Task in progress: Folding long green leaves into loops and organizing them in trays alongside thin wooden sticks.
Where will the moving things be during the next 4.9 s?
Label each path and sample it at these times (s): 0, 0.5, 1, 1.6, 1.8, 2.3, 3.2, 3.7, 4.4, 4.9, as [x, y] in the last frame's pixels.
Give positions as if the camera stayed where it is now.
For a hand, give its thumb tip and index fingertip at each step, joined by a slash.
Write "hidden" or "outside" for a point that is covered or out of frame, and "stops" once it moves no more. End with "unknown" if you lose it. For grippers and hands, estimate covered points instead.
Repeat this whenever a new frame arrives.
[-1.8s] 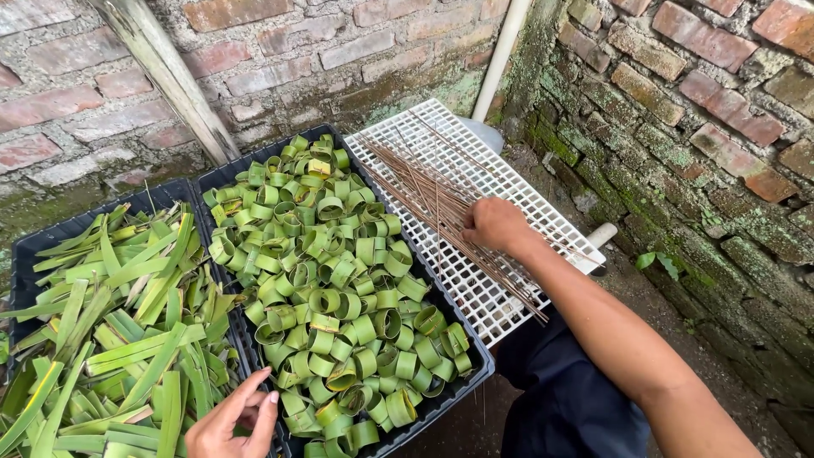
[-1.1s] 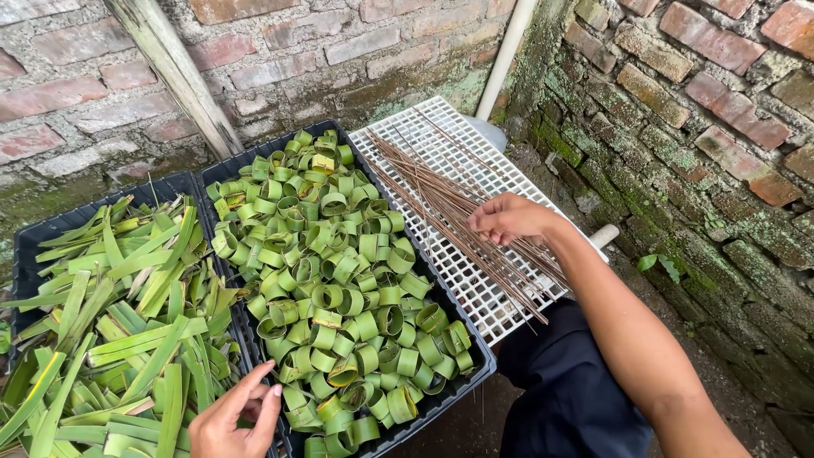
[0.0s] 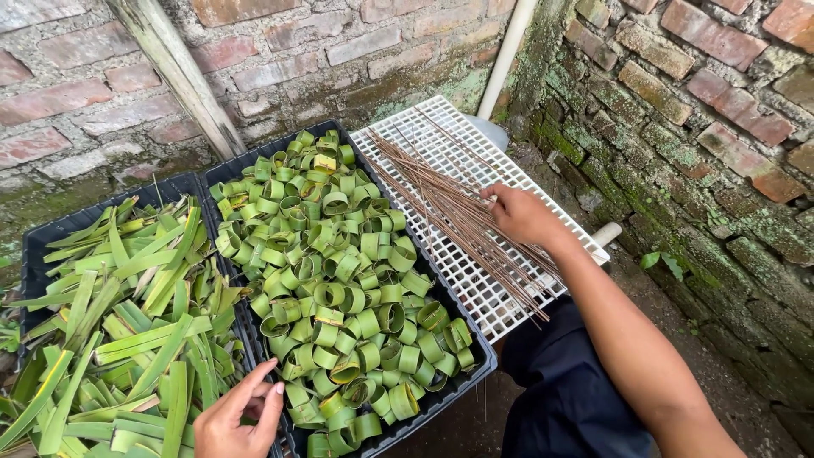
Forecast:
thin wooden stick: hidden hidden hidden [540, 167] [535, 142] [596, 138] [424, 240] [490, 149] [362, 268] [361, 270]
left hand: [279, 391]/[270, 361] [280, 388]/[270, 360] [280, 388]/[274, 359] [281, 386]/[279, 357] [279, 389]/[275, 359] [257, 380]/[223, 345] [228, 416]/[238, 401] [340, 411]/[348, 404] [32, 448]/[20, 431] outside
right hand: [494, 209]/[479, 200] [485, 242]/[488, 253] [502, 243]/[479, 245] [548, 155]/[526, 154] [538, 141]/[523, 137] [603, 130]/[592, 138] [507, 169]/[498, 179] [482, 156]/[464, 172] [362, 272]/[356, 270] [368, 278]/[359, 270]

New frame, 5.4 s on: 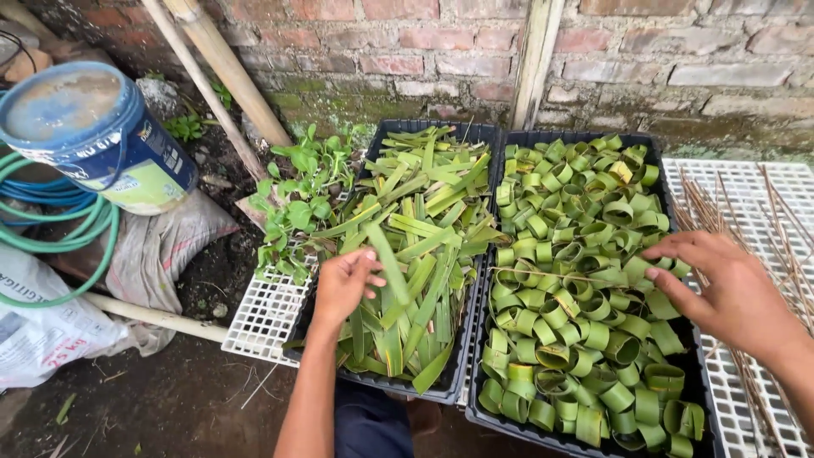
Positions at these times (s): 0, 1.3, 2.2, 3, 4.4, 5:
pale green leaf strip: [388, 263] [436, 298] stops
left hand: [373, 260]/[378, 250] [369, 232]/[352, 261] [383, 232]/[339, 226] [399, 261]/[403, 234] [414, 293]/[430, 281] [409, 285]/[412, 262]
right hand: [652, 278]/[643, 254] [709, 288]/[696, 261] [708, 292]/[696, 270] [706, 300]/[693, 276] unknown

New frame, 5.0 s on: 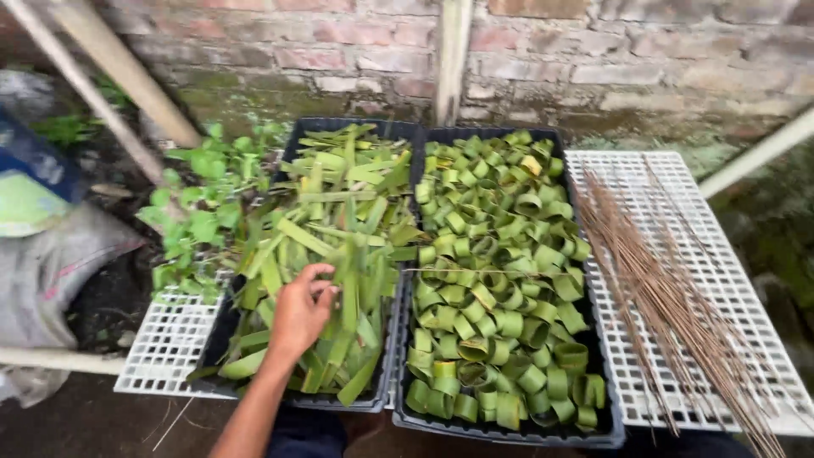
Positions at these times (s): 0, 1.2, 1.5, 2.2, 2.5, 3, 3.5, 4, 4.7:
green leaf strip: hidden hidden hidden hidden [348, 271] [434, 314] [455, 318] [468, 307] [471, 331]
left hand: [332, 294]/[333, 270] [312, 277]/[305, 273] [321, 279]/[310, 267] [341, 278]/[334, 271] [356, 269]/[352, 270] [412, 257]/[412, 253] [449, 304]/[444, 284] [461, 317]/[456, 290] [456, 317]/[461, 301]

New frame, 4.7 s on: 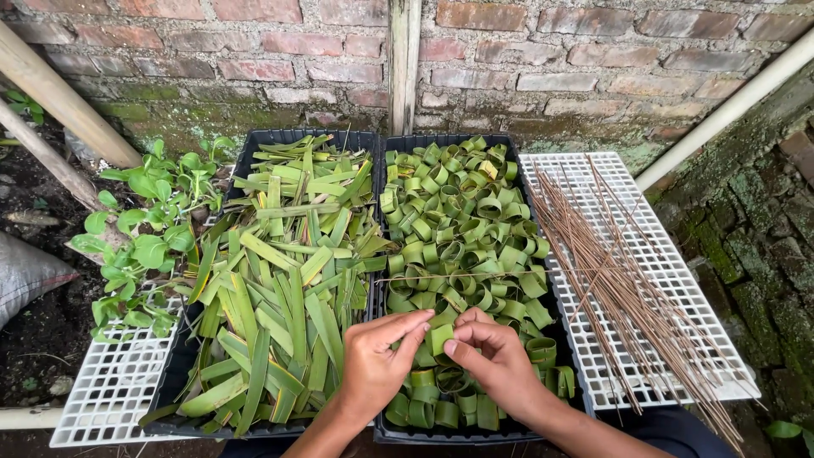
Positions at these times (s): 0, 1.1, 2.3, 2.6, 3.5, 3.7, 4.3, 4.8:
thin wooden stick: [481, 275] [481, 275] [483, 270] [504, 321] [528, 363] [535, 362] [524, 361] [534, 356]
green leaf strip: [441, 338] [453, 336] [348, 278] [376, 295] [410, 312] [398, 299] [404, 323] [409, 313]
left hand: [427, 327]/[430, 309] [439, 342]/[448, 331] [356, 290]/[357, 272] [384, 311]/[382, 291] [415, 326]/[418, 306] [404, 314]/[402, 297] [410, 339]/[410, 319] [414, 327]/[414, 307]
right hand: [447, 343]/[448, 354] [460, 344]/[450, 343] [403, 287]/[394, 268] [421, 315]/[413, 306] [436, 337]/[429, 324] [448, 338]/[441, 323] [433, 351]/[428, 338] [449, 341]/[442, 329]

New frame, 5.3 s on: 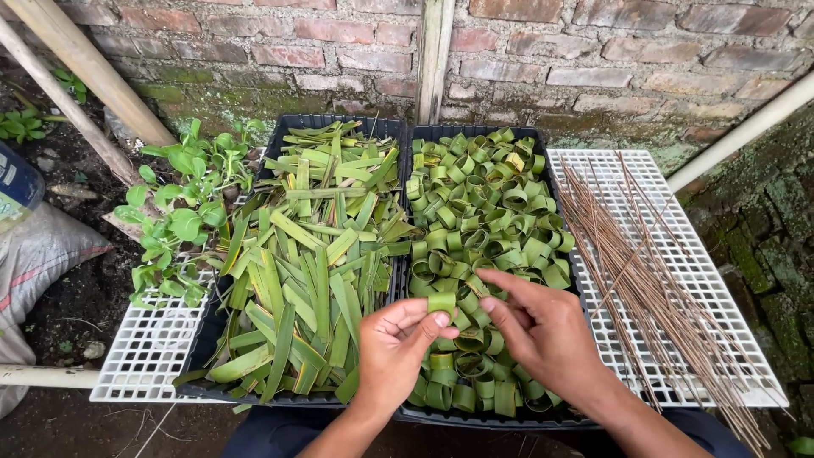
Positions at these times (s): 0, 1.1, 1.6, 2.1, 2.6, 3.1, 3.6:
thin wooden stick: [560, 332] [571, 350] [579, 349] hidden hidden hidden hidden
green leaf strip: [441, 303] [460, 317] [468, 314] [467, 305] stops
left hand: [447, 317]/[448, 300] [446, 320]/[455, 327] [471, 335]/[475, 316] [462, 329]/[463, 312] [453, 323]/[459, 315] [450, 316]/[456, 311] [455, 314]/[461, 304]
right hand: [483, 310]/[477, 287] [468, 319]/[462, 319] [473, 322]/[464, 319] [472, 320]/[467, 311] [481, 313]/[475, 306] [479, 309]/[475, 305] [483, 311]/[480, 301]

